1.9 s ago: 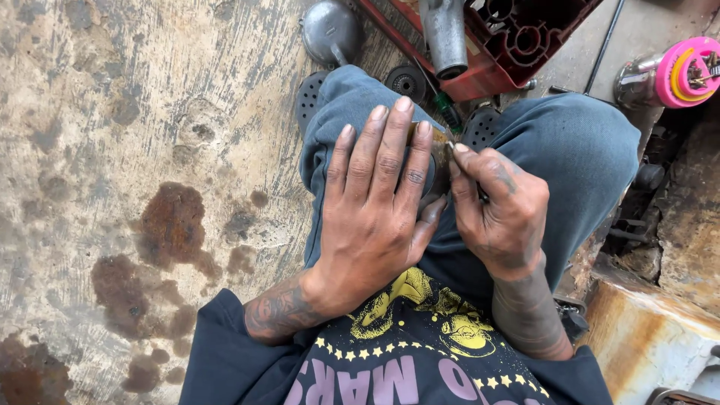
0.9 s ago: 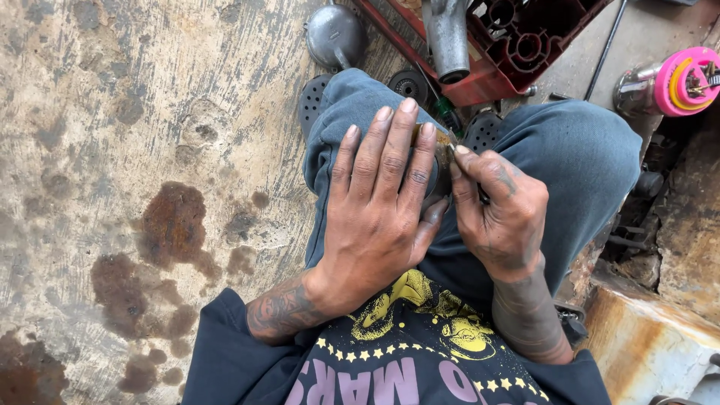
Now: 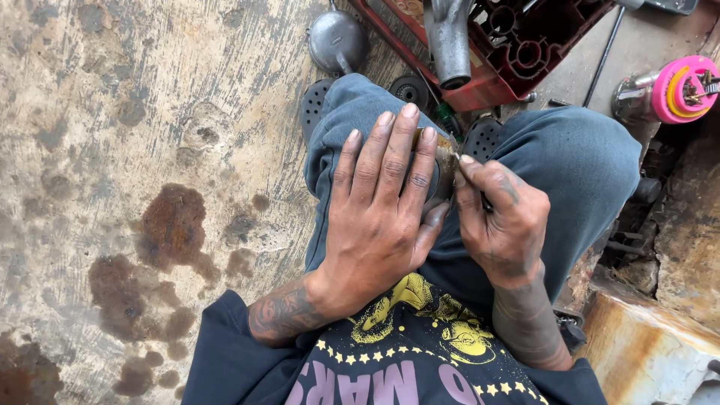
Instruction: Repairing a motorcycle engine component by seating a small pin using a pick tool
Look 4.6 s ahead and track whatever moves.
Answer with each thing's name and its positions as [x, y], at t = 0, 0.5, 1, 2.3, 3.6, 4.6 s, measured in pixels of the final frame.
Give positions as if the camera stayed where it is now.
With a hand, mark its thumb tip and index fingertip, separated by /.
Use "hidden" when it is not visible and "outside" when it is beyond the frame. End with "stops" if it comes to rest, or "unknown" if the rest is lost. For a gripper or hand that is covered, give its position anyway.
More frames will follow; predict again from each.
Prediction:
flat metal ring plate with brown lining: [417, 170] [418, 170] [420, 167] [416, 169] [523, 194] [521, 212]
small thin metal pick tool: [458, 156] [457, 157] [460, 153] [487, 154] [570, 193] hidden
left hand: [443, 198]/[431, 132] [446, 196]/[431, 132] [449, 196]/[433, 129] [451, 198]/[438, 125] [552, 139]/[506, 155] [547, 191]/[492, 197]
right hand: [459, 174]/[462, 170] [459, 174]/[461, 170] [461, 171]/[463, 165] [492, 168]/[499, 150] [574, 203]/[578, 182] [517, 219]/[517, 219]

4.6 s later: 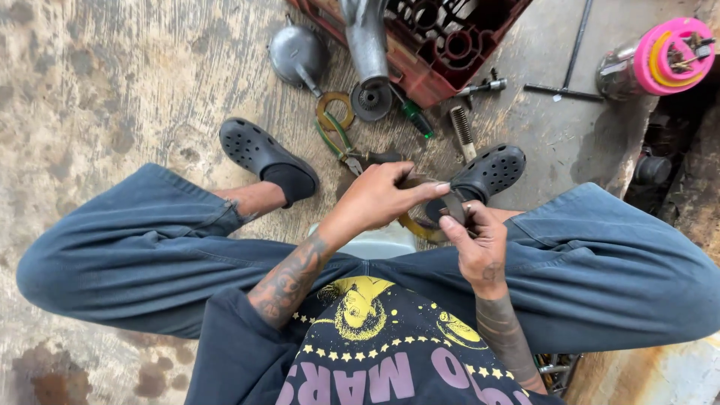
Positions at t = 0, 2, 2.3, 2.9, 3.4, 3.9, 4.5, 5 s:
flat metal ring plate with brown lining: [430, 211] [359, 197] [317, 119] [350, 43] [286, 84] [311, 91] [315, 92] [342, 103]
small thin metal pick tool: hidden hidden hidden outside [325, 53] [336, 35] [311, 37] [312, 55]
left hand: [446, 189]/[406, 198] [327, 170]/[365, 135] [272, 103]/[304, 33] [293, 41]/outside [212, 88]/outside [237, 79]/outside [242, 66]/outside [288, 61]/[362, 11]
right hand: [447, 217]/[449, 217] [554, 126]/[529, 117] outside outside [338, 49]/[338, 33] [343, 27]/[350, 9] [322, 33]/[326, 12] [322, 52]/[325, 37]

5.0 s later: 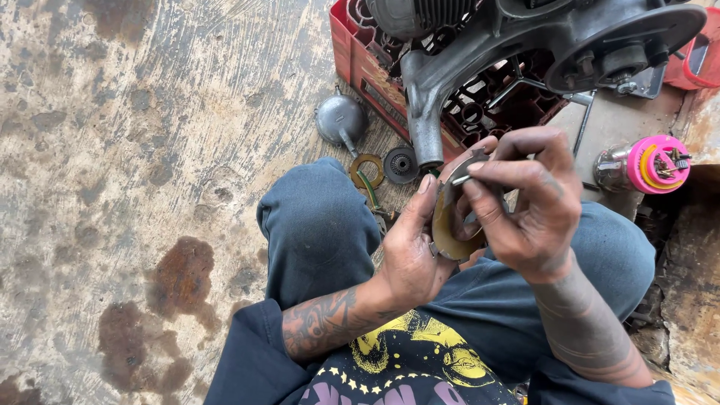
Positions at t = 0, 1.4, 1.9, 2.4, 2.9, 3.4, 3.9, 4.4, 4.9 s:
small thin metal pick tool: [461, 180] [462, 196] [461, 198] [463, 197] [465, 194] [466, 192] [462, 198] [459, 202] [451, 214]
left hand: [429, 175]/[487, 146] [435, 185]/[497, 148] [435, 183]/[497, 148] [435, 184]/[500, 151] [437, 182]/[500, 152] [441, 182]/[502, 153] [441, 183]/[504, 154] stops
right hand: [470, 179]/[476, 171] [475, 194]/[479, 188] [476, 195]/[480, 189] [477, 197]/[481, 192] [478, 196]/[482, 191] [481, 194]/[482, 188] [479, 206]/[478, 197] [473, 206]/[474, 202] [466, 222]/[465, 212]

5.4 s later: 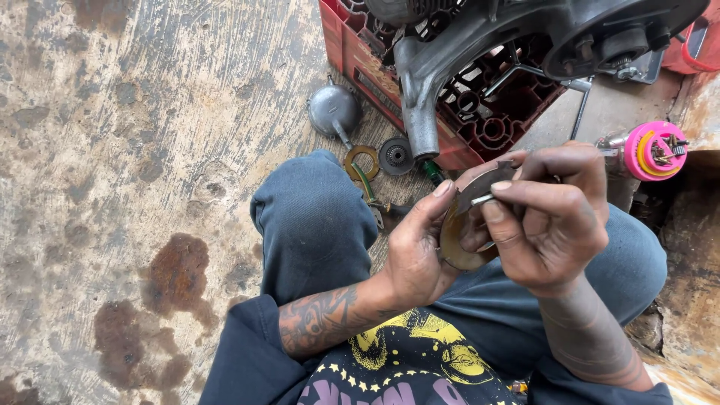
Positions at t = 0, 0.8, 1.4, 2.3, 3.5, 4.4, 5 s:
flat metal ring plate with brown lining: [477, 215] [467, 209] stops
small thin metal pick tool: [483, 199] [464, 190] [464, 186] [457, 187] [452, 200] [460, 185] [447, 207]
left hand: [448, 181]/[509, 161] [434, 179]/[481, 175] [443, 190]/[473, 183] [439, 183]/[459, 186] [440, 186]/[480, 178] [442, 185]/[477, 179] [441, 184]/[488, 173]
right hand: [492, 202]/[503, 190] [469, 190]/[479, 178] [467, 186]/[477, 176] [464, 185]/[477, 179] [461, 197]/[470, 194] [460, 193]/[471, 191] [458, 202]/[465, 199]

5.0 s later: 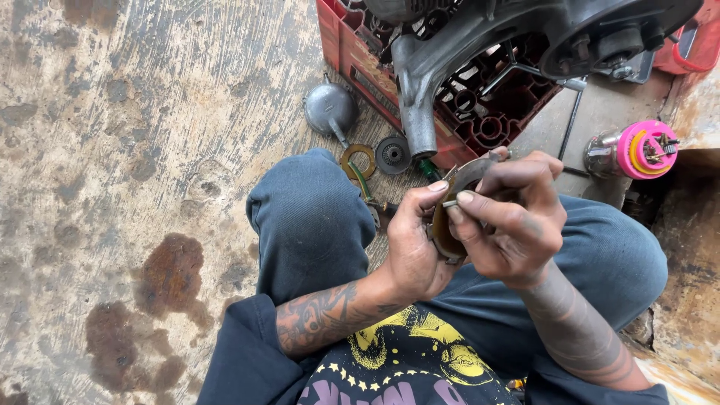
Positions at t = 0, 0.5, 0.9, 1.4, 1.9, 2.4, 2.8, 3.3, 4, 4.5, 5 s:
left hand: [443, 181]/[490, 170] [443, 183]/[487, 166] [443, 181]/[488, 174] [445, 182]/[487, 175] [444, 183]/[488, 170] [445, 184]/[469, 193] [444, 185]/[475, 184] [447, 184]/[489, 175] [448, 186]/[475, 188] [449, 187]/[474, 195] [452, 186]/[460, 207]

